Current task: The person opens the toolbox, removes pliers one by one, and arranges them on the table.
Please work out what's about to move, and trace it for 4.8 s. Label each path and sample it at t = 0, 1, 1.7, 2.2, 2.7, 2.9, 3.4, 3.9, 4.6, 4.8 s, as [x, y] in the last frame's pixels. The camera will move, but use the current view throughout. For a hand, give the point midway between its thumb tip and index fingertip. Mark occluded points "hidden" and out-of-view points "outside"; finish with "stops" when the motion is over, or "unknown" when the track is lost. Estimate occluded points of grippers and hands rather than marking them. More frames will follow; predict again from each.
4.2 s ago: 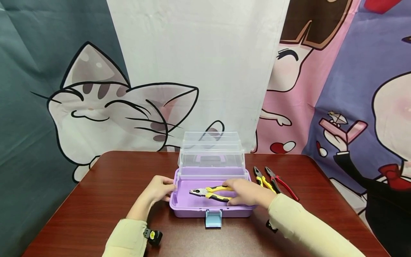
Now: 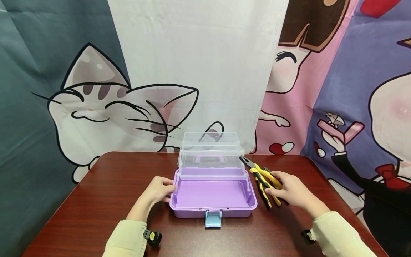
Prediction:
yellow and black pliers: [258, 173] [277, 171] [288, 170] [291, 172] [292, 175] [292, 176] [291, 178] stops
right hand: [268, 183] [284, 180] [294, 180] [298, 182] [299, 185] [299, 186] [299, 188] [299, 188] stops

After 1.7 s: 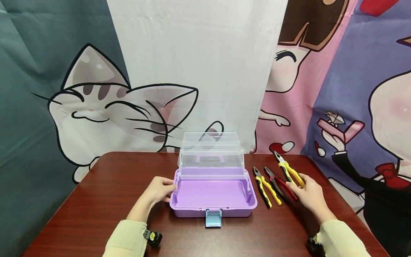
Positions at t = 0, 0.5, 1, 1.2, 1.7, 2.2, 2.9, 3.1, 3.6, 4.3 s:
yellow and black pliers: [288, 169] [291, 171] [292, 174] [292, 175] [291, 177] stops
right hand: [294, 180] [298, 182] [299, 184] [299, 185] [299, 187] [299, 188] [300, 188] [299, 191] stops

